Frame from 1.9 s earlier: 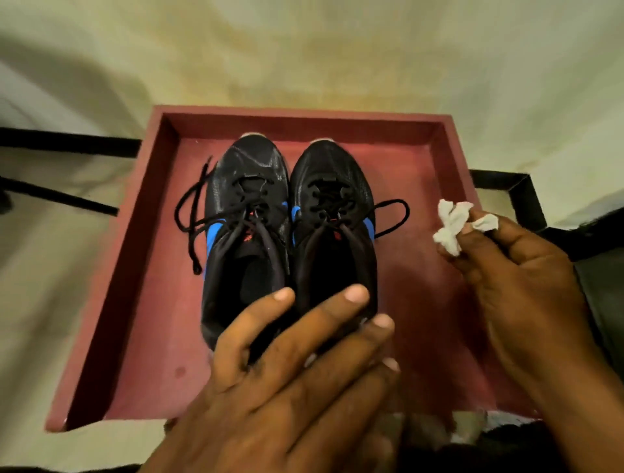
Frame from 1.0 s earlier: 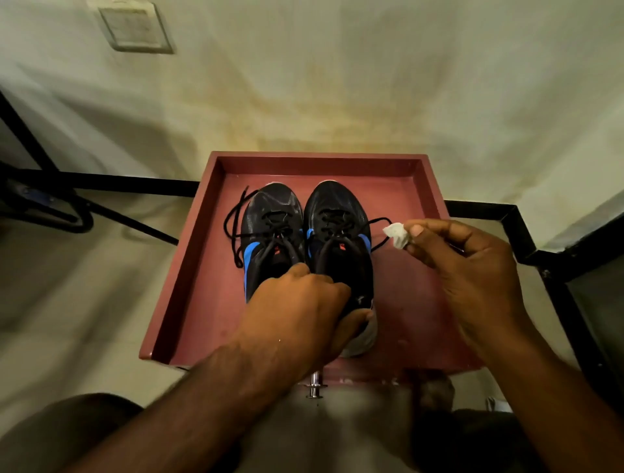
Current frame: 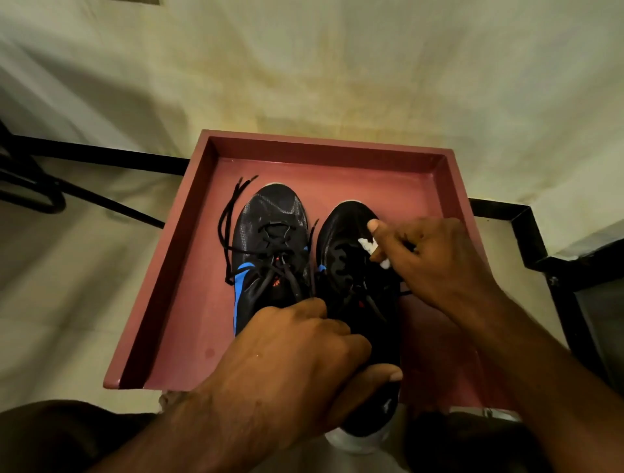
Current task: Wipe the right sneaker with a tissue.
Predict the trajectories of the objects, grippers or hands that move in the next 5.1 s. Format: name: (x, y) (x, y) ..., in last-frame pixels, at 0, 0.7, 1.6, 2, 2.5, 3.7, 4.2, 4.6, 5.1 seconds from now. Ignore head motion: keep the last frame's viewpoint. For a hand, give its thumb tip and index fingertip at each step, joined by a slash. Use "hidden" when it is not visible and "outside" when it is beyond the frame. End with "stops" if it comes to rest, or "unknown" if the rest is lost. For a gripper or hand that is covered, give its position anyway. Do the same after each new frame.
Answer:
black sneaker with blue swoosh (right foot): (359, 307) (328, 317) (333, 323) (331, 328) (334, 328) (336, 328) (336, 328) (359, 320) (349, 302)
black sneaker with blue swoosh (left foot): (272, 263) (268, 246) (241, 263) stops
crumpled white tissue: (374, 250) (421, 221) (384, 277) (364, 267) (381, 258) (382, 293) (390, 281) (415, 259) (365, 306)
left hand: (395, 368)/(334, 375) (292, 302)/(326, 267) (313, 305)/(341, 284) (313, 299)/(338, 270) (307, 306)/(328, 282) (313, 307)/(321, 292) (306, 310)/(322, 292) (369, 346)/(349, 312) (325, 270)/(332, 276)
right hand: (373, 219)/(379, 257) (434, 219)/(435, 233) (382, 276)/(372, 269) (374, 262)/(360, 255) (394, 253)/(375, 242) (390, 290)/(393, 301) (383, 295)/(384, 294) (410, 266)/(405, 244) (369, 310)/(359, 301)

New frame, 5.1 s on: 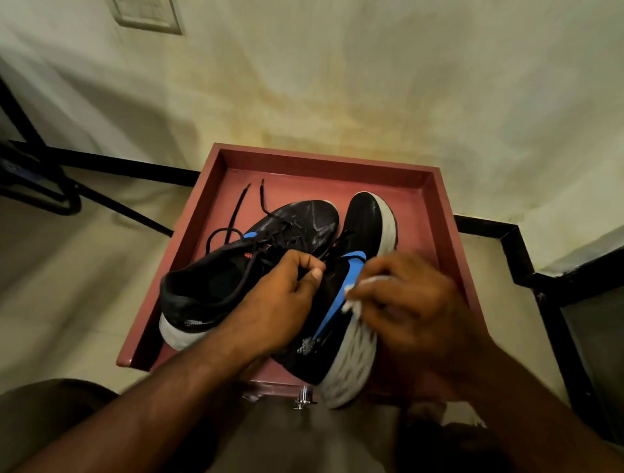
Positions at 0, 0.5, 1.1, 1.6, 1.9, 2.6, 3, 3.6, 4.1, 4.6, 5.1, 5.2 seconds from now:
black sneaker with blue swoosh (right foot): (341, 297) (341, 299) (340, 271) (353, 301) (356, 300) (338, 283) (335, 300) (337, 290) (341, 308) (341, 313) (339, 317) (336, 299)
crumpled white tissue: (355, 297) (357, 260) (307, 352) (364, 252) (363, 260) (329, 310) (349, 278) (326, 331) (394, 269) (385, 267) (395, 275) (352, 317)
left hand: (321, 266)/(327, 271) (318, 272)/(321, 268) (312, 276)/(313, 264) (332, 287)/(333, 262) (340, 339)/(338, 243) (344, 384)/(337, 273) (350, 387)/(325, 264) (331, 390)/(342, 252) (334, 387)/(348, 254) (330, 389)/(353, 261) (354, 376)/(348, 265) (353, 373)/(345, 261)
right hand: (358, 301)/(350, 293) (367, 272)/(358, 265) (322, 339)/(314, 333) (374, 249)/(366, 239) (371, 267)/(362, 255) (338, 321)/(329, 309) (358, 279)/(352, 269) (334, 332)/(328, 322) (380, 270)/(372, 262) (375, 271)/(364, 265) (382, 274)/(370, 266) (342, 324)/(337, 304)

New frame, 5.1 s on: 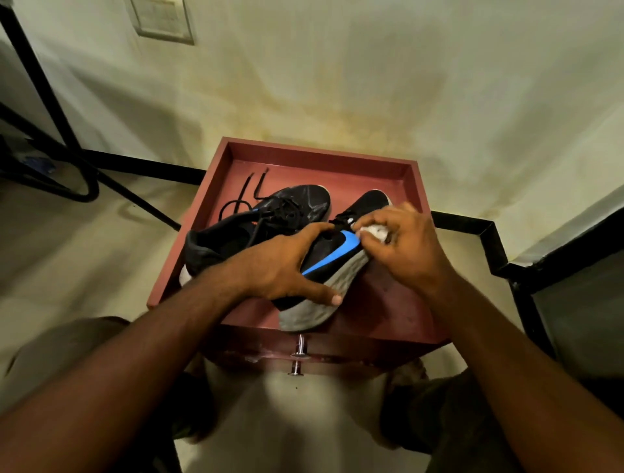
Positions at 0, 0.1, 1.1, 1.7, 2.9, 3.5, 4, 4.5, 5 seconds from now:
black sneaker with blue swoosh (right foot): (330, 261) (327, 248) (336, 258) (335, 254) (324, 258) (327, 240) (324, 253) (339, 276) (353, 266)
crumpled white tissue: (374, 232) (339, 260) (347, 231) (330, 253) (319, 249) (297, 278) (345, 230) (342, 253) (371, 220)
left hand: (341, 301)/(337, 224) (339, 299)/(335, 222) (336, 266)/(324, 210) (333, 269)/(327, 210) (303, 211)/(319, 220) (310, 244)/(313, 220) (301, 246)/(307, 221) (313, 244)/(320, 244) (334, 306)/(334, 293)
right hand: (364, 232)/(355, 226) (331, 265)/(328, 250) (357, 234)/(349, 221) (340, 249)/(334, 241) (332, 248)/(329, 245) (313, 267)/(305, 258) (356, 227)/(348, 218) (337, 242)/(339, 236) (379, 209)/(380, 194)

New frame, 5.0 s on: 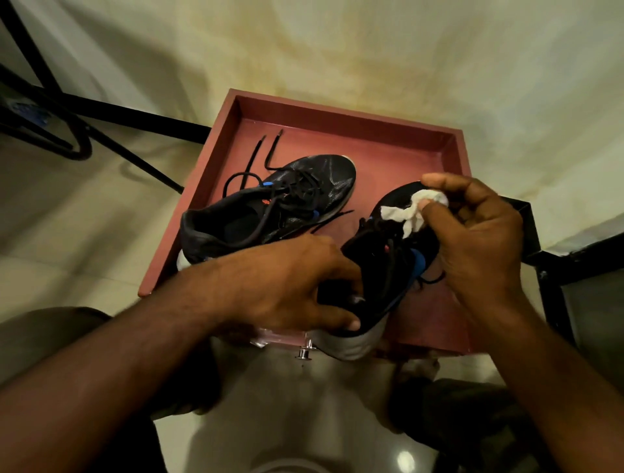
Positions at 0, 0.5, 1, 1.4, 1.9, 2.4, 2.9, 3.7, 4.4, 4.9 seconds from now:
black sneaker with blue swoosh (right foot): (385, 268) (355, 255) (366, 232) (353, 252) (368, 251) (347, 272) (347, 286) (335, 266) (320, 242) (314, 254)
black sneaker with blue swoosh (left foot): (265, 208) (265, 208) (265, 208) (265, 208) (265, 208) (265, 208) (285, 203) (321, 181) stops
crumpled white tissue: (411, 212) (356, 240) (304, 278) (380, 235) (433, 195) (442, 208) (438, 213) (438, 209) (423, 215) (365, 252)
left hand: (361, 323)/(360, 303) (305, 288)/(330, 276) (304, 290)/(321, 281) (316, 289)/(316, 284) (358, 310)/(323, 292) (367, 277)/(329, 235) (280, 228)/(255, 197) (308, 267)/(308, 240) (332, 209)/(297, 181) (336, 223)/(309, 195)
right hand: (424, 198)/(427, 179) (359, 246)/(357, 227) (315, 290)/(311, 278) (386, 240)/(387, 237) (435, 197)/(430, 191) (445, 207)/(442, 204) (442, 207)/(439, 205) (443, 202)/(440, 197) (430, 215)/(425, 209) (376, 254)/(362, 255)

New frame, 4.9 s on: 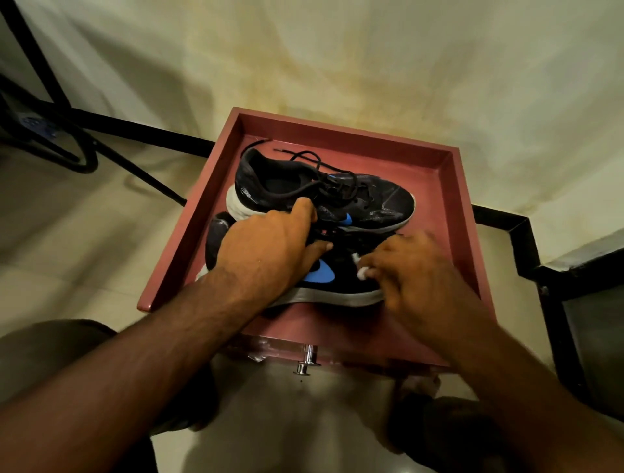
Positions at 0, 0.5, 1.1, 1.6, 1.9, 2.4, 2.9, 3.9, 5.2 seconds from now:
black sneaker with blue swoosh (right foot): (312, 268) (316, 270) (313, 277) (314, 277) (312, 277) (312, 276) (315, 276) (312, 274) (345, 282)
crumpled white tissue: (363, 267) (395, 260) (369, 295) (385, 306) (354, 302) (365, 309) (408, 299) (415, 243) (409, 260)
left hand: (334, 239)/(308, 210) (331, 243)/(305, 217) (325, 258)/(308, 229) (325, 262)/(309, 231) (325, 264)/(310, 233) (326, 265)/(311, 233) (326, 261)/(312, 228) (314, 305)/(301, 222) (359, 291)/(322, 239)
right hand: (374, 269)/(359, 270) (404, 265)/(393, 259) (366, 308)/(362, 299) (383, 316)/(381, 308) (356, 308)/(354, 302) (365, 317)/(367, 309) (395, 285)/(395, 280) (415, 227)/(419, 227) (404, 275)/(397, 264)

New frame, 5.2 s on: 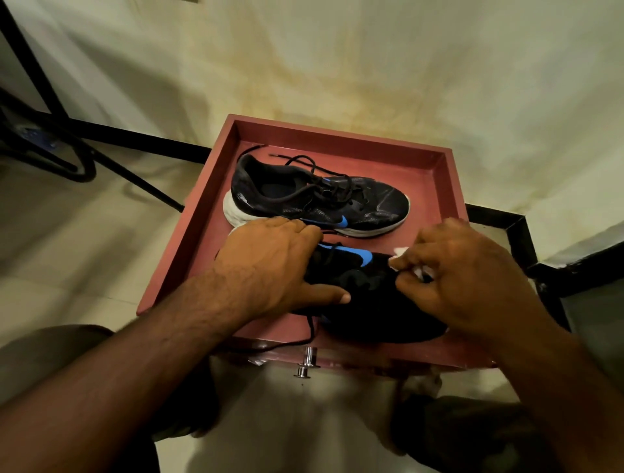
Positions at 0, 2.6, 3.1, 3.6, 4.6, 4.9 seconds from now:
black sneaker with blue swoosh (right foot): (341, 283) hidden (342, 274) (328, 287) (315, 287) (312, 285)
crumpled white tissue: (404, 259) hidden (429, 212) (380, 258) (362, 270) (345, 278)

